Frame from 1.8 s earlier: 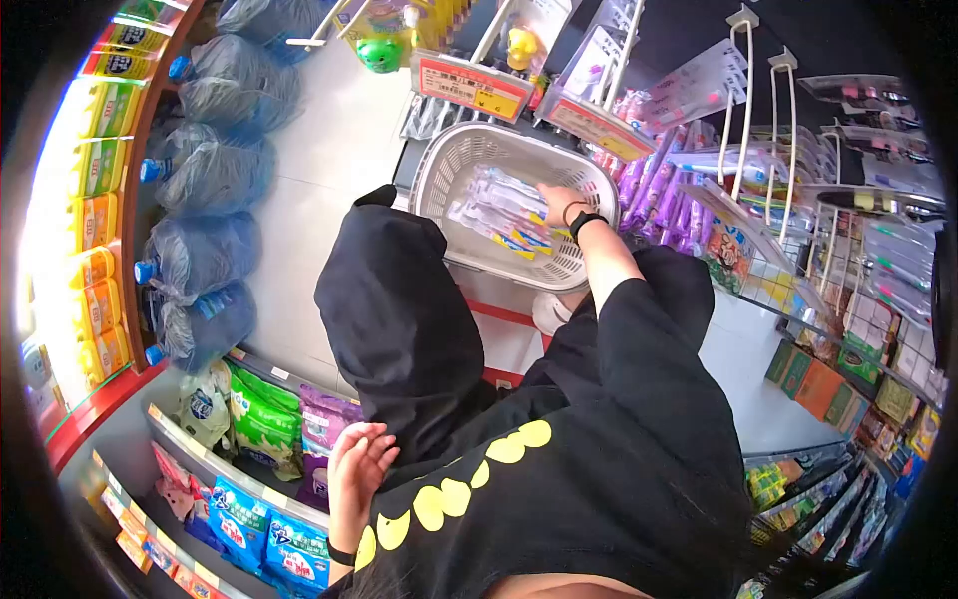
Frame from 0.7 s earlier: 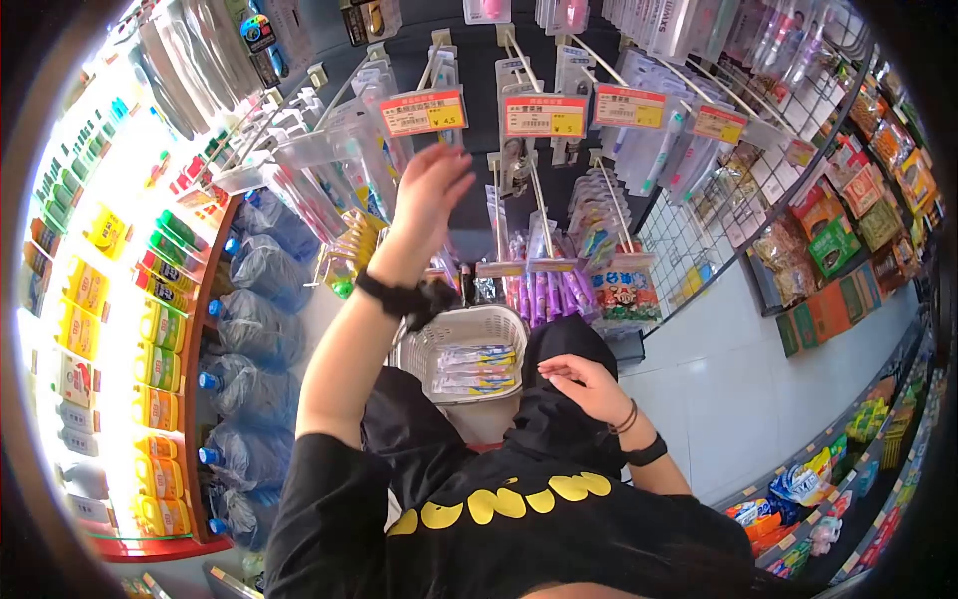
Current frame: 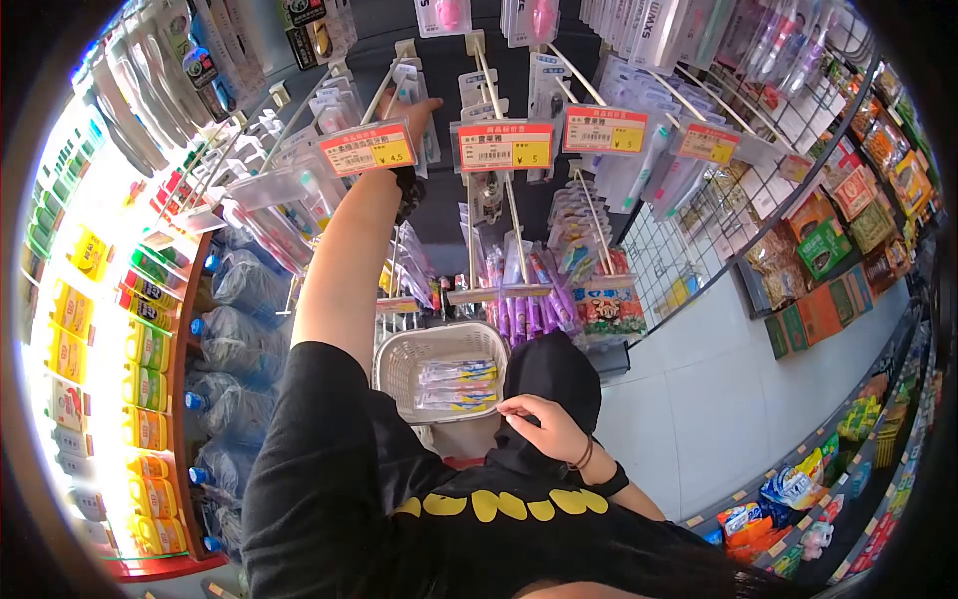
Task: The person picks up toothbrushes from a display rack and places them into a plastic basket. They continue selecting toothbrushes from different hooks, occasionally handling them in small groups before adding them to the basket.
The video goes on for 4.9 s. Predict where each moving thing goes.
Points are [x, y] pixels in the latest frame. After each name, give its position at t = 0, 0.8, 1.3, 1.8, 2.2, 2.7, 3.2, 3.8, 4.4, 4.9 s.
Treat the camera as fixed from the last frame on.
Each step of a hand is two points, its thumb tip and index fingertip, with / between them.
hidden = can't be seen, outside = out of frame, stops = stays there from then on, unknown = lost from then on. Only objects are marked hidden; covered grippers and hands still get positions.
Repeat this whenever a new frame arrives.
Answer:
bunch of packaged toothbrushes: [416, 111] [432, 149] [410, 220] [401, 276] [400, 383] [411, 392] [440, 377] stops
left hand: [433, 103]/[403, 93] [421, 110]/[415, 99] [398, 157]/[394, 141] [395, 228]/[391, 197] [391, 367]/[386, 346] [321, 446]/[322, 438] [341, 457]/[338, 451] [345, 448]/[343, 444] [344, 443]/[344, 441] [315, 399]/[320, 392]
right hand: [512, 419]/[503, 407] [495, 434]/[485, 424] [483, 418]/[474, 405] [478, 397]/[465, 388] [428, 445]/[441, 379] [447, 404]/[442, 389] [468, 386]/[467, 373] [469, 405]/[473, 403] [461, 407]/[464, 404] [464, 518]/[406, 517]

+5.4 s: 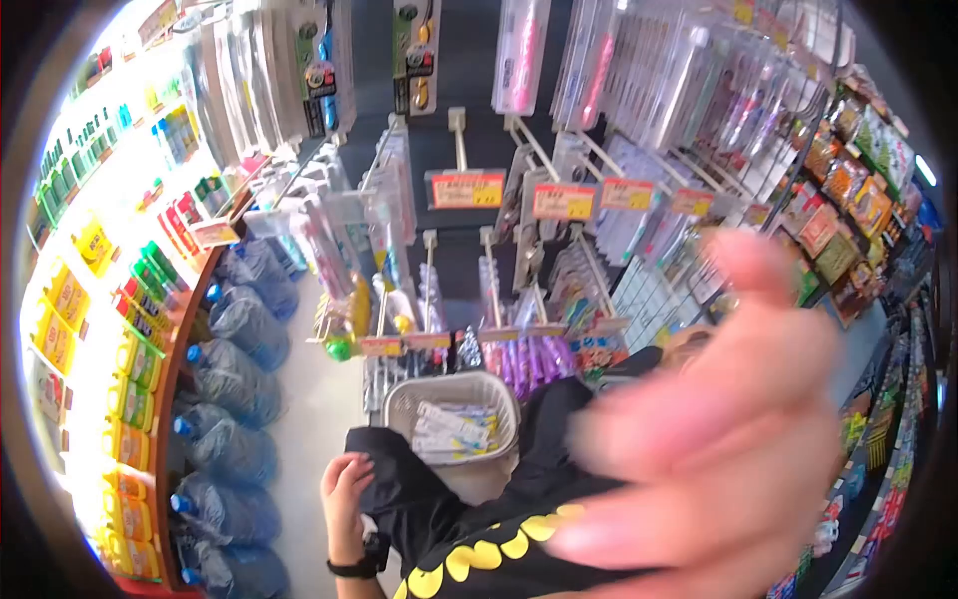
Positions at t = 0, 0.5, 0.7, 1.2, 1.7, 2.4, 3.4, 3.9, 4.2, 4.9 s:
bunch of packaged toothbrushes: [385, 240] [385, 240] [385, 240] [385, 240] [385, 240] [385, 240] [385, 240] [385, 240] [385, 240] [392, 219]
left hand: [353, 461]/[359, 456] [375, 458]/[379, 454] [395, 450]/[399, 446] [403, 449]/[409, 443] [417, 435]/[421, 433] [355, 362]/[365, 354] [366, 462]/[375, 457] [389, 459]/[398, 454] [376, 401]/[386, 394] [396, 467]/[405, 462]
right hand: [578, 583]/[580, 565] outside outside [795, 499]/[758, 515] [802, 510]/[780, 527] [524, 351]/[516, 349] [426, 313]/[415, 304] [369, 222]/[414, 167] [382, 192]/[427, 146] [373, 185]/[406, 149]

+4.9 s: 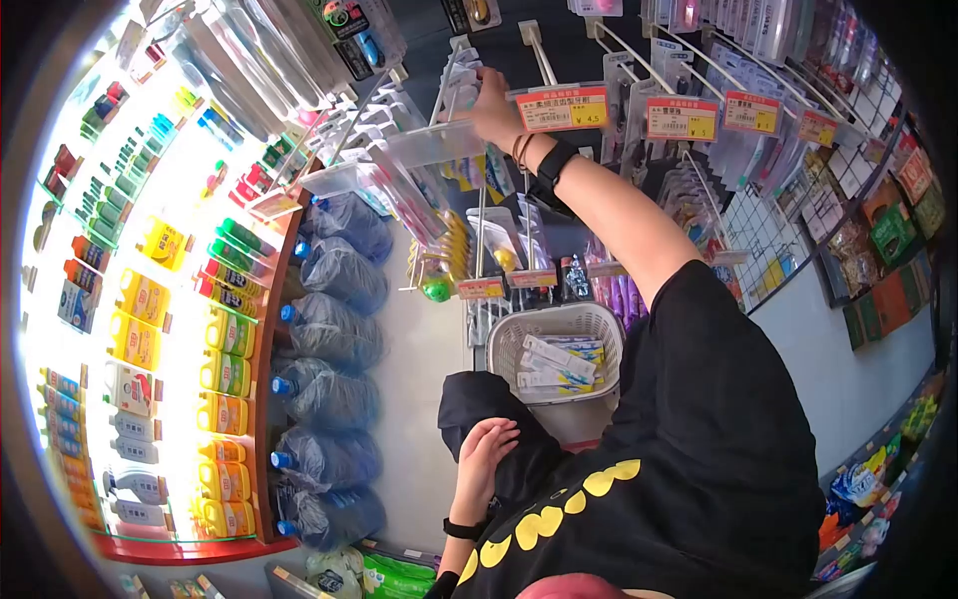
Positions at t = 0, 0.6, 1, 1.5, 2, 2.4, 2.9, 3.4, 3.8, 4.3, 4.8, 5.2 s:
bunch of packaged toothbrushes: [473, 153] [480, 149] [487, 173] [478, 195] [465, 207] [448, 201] [454, 153] [435, 161] [442, 181] [441, 190] [470, 214] [476, 235]
left hand: [495, 428]/[505, 422] [516, 436]/[524, 428] [492, 448]/[501, 432] outside unknown
right hand: [445, 117]/[477, 73] [435, 111]/[457, 73] [430, 136]/[448, 90] [420, 155]/[442, 117] [418, 163]/[448, 110] [533, 263]/[527, 218] [679, 302]/[670, 288] [641, 299]/[630, 286] [638, 304]/[627, 292] [646, 310]/[637, 301] [653, 311]/[642, 305] [653, 319]/[644, 313]

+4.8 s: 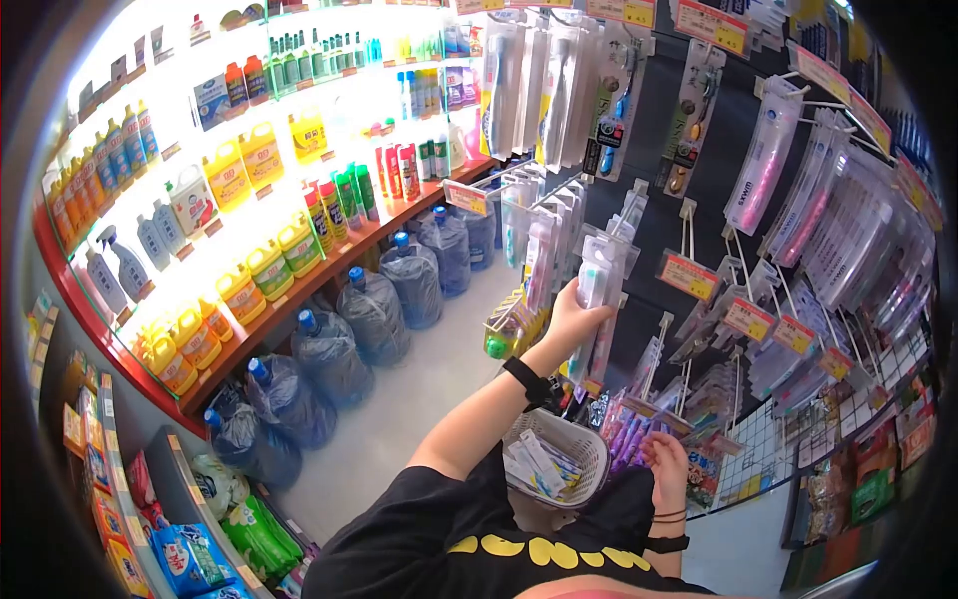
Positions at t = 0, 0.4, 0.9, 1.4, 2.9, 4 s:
bunch of packaged toothbrushes: [596, 304] [588, 320] [548, 420] [565, 454] [597, 454] [563, 448]
left hand: [609, 308]/[598, 286] [603, 328]/[598, 305] [563, 420]/[558, 404] [582, 457]/[572, 442] [497, 419]/[494, 413] [602, 317]/[585, 287]
right hand: [659, 442]/[654, 435] [656, 448]/[651, 442] [543, 480]/[575, 437] [552, 504]/[578, 478] [607, 491]/[615, 476] [559, 464]/[559, 456]

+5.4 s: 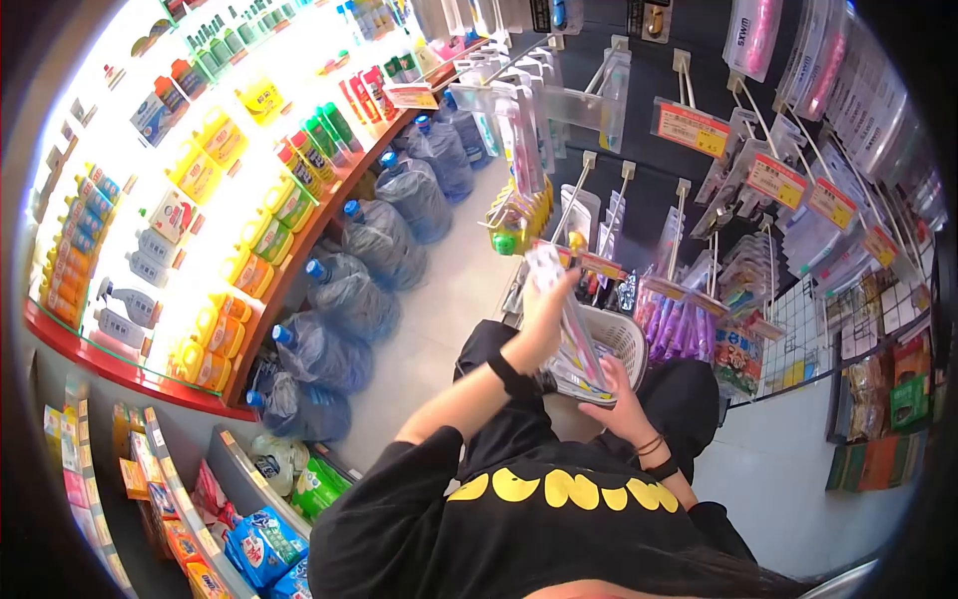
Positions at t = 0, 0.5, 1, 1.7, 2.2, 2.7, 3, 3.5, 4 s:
bunch of packaged toothbrushes: [569, 322] [576, 348] [574, 351] [581, 349] [581, 349] [581, 349] [581, 349] [581, 349] hidden
bunch of packaged toothbrushes: [614, 99] [614, 99] [614, 99] [614, 99] [616, 77] [620, 132] [608, 167] [581, 244] [580, 354]
left hand: [574, 275]/[561, 264] [518, 349]/[513, 343] [511, 361]/[515, 359] [635, 151]/[618, 131] [639, 81]/[613, 67] [614, 88]/[609, 86] [592, 118]/[585, 109] [564, 200]/[572, 191] [564, 353]/[559, 324]
right hand: [585, 405]/[608, 358] [591, 388]/[595, 365] [575, 371]/[591, 352] [668, 375]/[662, 369] [704, 390]/[696, 384] [702, 393]/[695, 387] stops

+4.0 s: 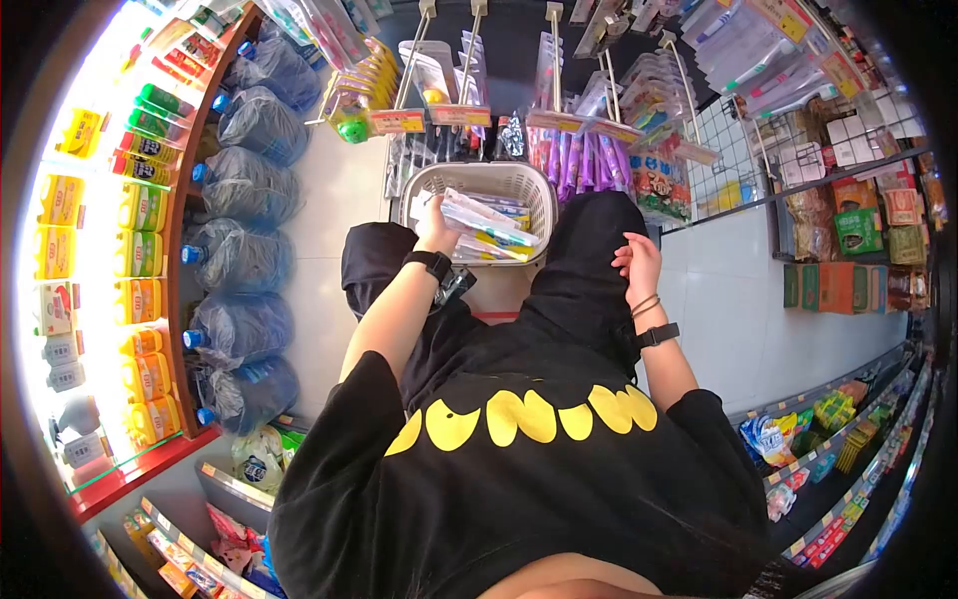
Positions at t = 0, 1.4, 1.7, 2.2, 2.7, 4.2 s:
left hand: [458, 226]/[442, 196] [363, 262]/[369, 254] [367, 256]/[372, 248] [351, 261]/[359, 251] [346, 260]/[354, 251] [343, 260]/[352, 248]
right hand: [633, 237]/[625, 234] [349, 550]/[306, 547] [206, 565]/[180, 580] [172, 468]/[140, 493] [208, 412]/[160, 441] [310, 43]/[320, 11]

